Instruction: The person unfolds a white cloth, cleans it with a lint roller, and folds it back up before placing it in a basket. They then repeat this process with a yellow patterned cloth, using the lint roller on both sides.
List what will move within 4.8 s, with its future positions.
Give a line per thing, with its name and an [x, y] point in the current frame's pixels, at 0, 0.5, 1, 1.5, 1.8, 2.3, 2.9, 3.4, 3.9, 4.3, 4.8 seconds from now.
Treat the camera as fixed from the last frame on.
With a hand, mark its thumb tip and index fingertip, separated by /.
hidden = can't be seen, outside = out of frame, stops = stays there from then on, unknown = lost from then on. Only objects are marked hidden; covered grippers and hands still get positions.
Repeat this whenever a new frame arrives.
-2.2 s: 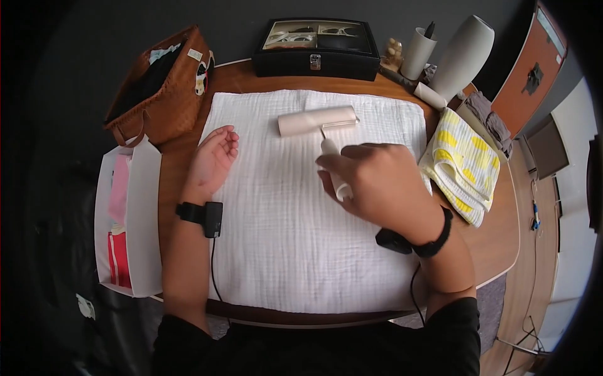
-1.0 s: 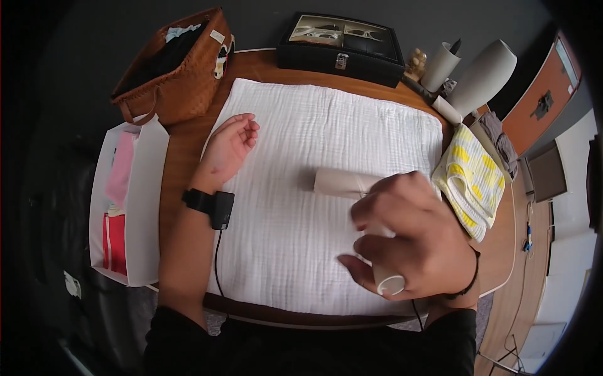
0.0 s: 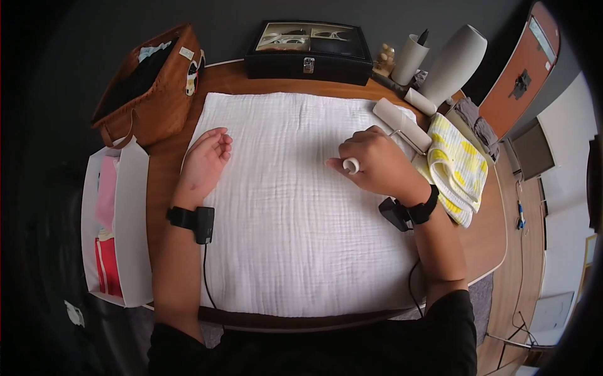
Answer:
white lint roller: [401, 127] [362, 176] [341, 206] [339, 231] [348, 155] [316, 215] [315, 214] [312, 203] [305, 181] [314, 253] [259, 265]
right hand: [334, 169]/[343, 169] [324, 268]/[346, 255] [380, 321]/[400, 291] [375, 270]/[401, 252] [352, 185]/[380, 186] [370, 272]/[414, 231] [345, 295]/[394, 264] [370, 309]/[400, 269] [368, 282]/[383, 239] [407, 342]/[417, 287] [363, 349]/[385, 297]

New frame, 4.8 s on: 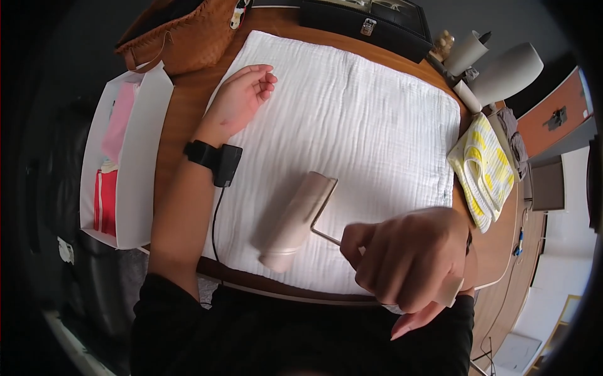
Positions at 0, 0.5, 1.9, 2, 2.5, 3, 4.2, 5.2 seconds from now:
white lint roller: [299, 221] [388, 232] [413, 208] [430, 212] [404, 159] [452, 214] [446, 153] [421, 152]
right hand: [402, 337]/[435, 282] [468, 313]/[484, 269] [481, 273]/[490, 239] [492, 271]/[498, 242] [496, 235]/[480, 215] [509, 256]/[505, 237] [476, 86]/[473, 77] [526, 103]/[502, 80]

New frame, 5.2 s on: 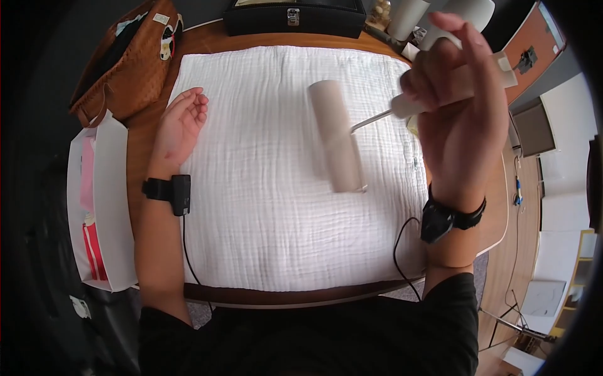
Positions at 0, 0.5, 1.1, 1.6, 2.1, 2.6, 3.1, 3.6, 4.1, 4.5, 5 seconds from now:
white lint roller: [337, 136] [379, 83] [288, 173] [346, 88] [230, 213] [316, 118] [225, 231] [369, 76] [242, 243] [375, 129] [264, 281]
right hand: [460, 34]/[421, 19] [333, 77]/[344, 73] [347, 55]/[353, 58] [314, 89]/[324, 78] [284, 114]/[300, 106] [293, 129]/[291, 96] [268, 144]/[280, 126] [337, 81]/[336, 63] [249, 163]/[260, 153] [353, 65]/[352, 37] [249, 250]/[231, 243]

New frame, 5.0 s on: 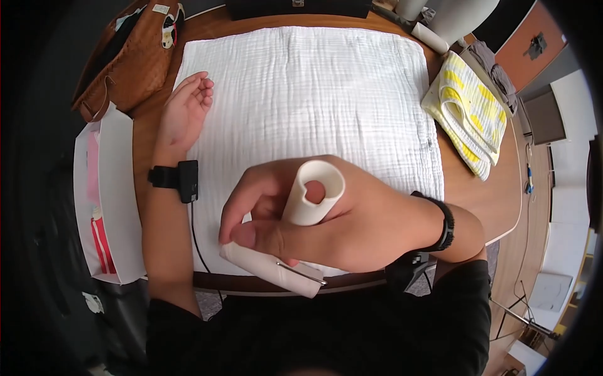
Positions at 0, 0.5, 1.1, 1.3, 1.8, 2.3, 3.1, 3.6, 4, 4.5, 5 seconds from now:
white lint roller: [273, 269] [415, 108] [301, 263] [278, 247] [286, 248] [314, 186] [342, 201] [362, 129] [449, 78] [482, 108] [471, 194]
left hand: [196, 80]/[205, 75] [195, 81]/[205, 75] [195, 80]/[205, 74] [195, 81]/[206, 75] [195, 80]/[205, 75] [195, 81]/[205, 75] [195, 81]/[205, 75] [196, 82]/[206, 76] [209, 86]/[217, 82] [220, 164]/[211, 122] [191, 154]/[190, 131]
right hand: [256, 235]/[236, 227] [380, 50]/[364, 33] [274, 147]/[245, 158] [334, 64]/[290, 74] [290, 114]/[265, 118] [365, 51]/[344, 46] [348, 73]/[327, 71] [429, 20]/[406, 18] [489, 13]/[477, 7] [506, 35]/[525, 36] [440, 68]/[439, 46]

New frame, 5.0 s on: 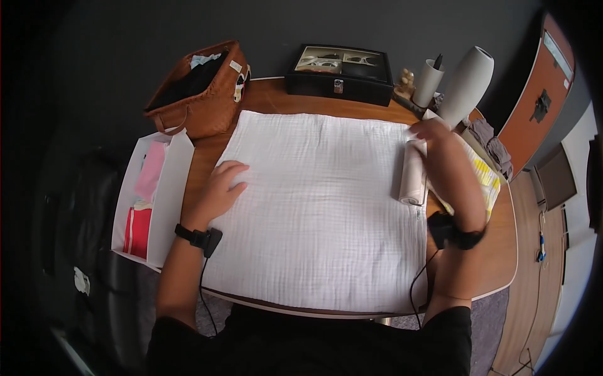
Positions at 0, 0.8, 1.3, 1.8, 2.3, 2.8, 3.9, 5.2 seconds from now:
white muslin cloth: [318, 209] [309, 204] [285, 172] [242, 142] [235, 72] [285, 232] [273, 208] [246, 93]
left hand: [244, 187]/[247, 171] [239, 173]/[235, 166] [184, 122]/[181, 116] [108, 80]/[112, 74] [86, 79]/[88, 71] [197, 265]/[195, 260] [185, 184]/[181, 179] [145, 133]/[143, 122]
right hand: [419, 148]/[419, 132] [364, 178]/[363, 168] [376, 113]/[383, 108] [377, 131]/[387, 101] [407, 39]/[405, 22] [365, 282]/[359, 274] [356, 156]/[359, 146] [405, 105]/[402, 89]

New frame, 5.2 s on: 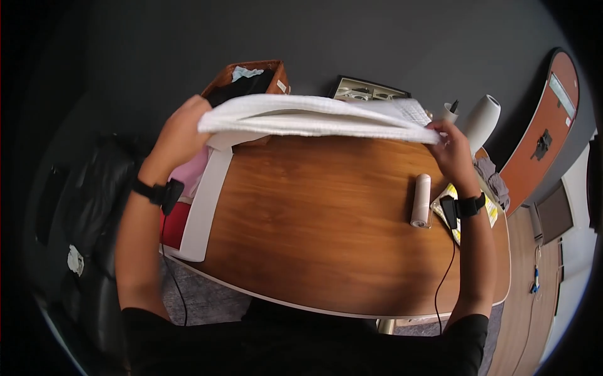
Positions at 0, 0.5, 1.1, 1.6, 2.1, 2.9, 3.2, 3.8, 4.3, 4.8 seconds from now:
white muslin cloth: [318, 117] [320, 233] [324, 231] [324, 231] [328, 234] [310, 201] [296, 216] [300, 288] [345, 255] [339, 252]
left hand: [213, 128]/[213, 118] [233, 260]/[231, 250] [282, 207]/[271, 182] [241, 201]/[223, 183] [240, 188]/[227, 174] [171, 153]/[158, 130] [107, 150]/[92, 123] [105, 135]/[90, 118] [265, 192]/[264, 175] [303, 220]/[306, 190]
right hand: [430, 144]/[430, 131] [399, 282]/[398, 269] [366, 212]/[375, 189] [403, 209]/[416, 205] [414, 219]/[426, 209] [439, 237]/[452, 212] [429, 250]/[434, 230] [461, 279]/[465, 261] [436, 248]/[446, 225] [393, 242]/[403, 213]

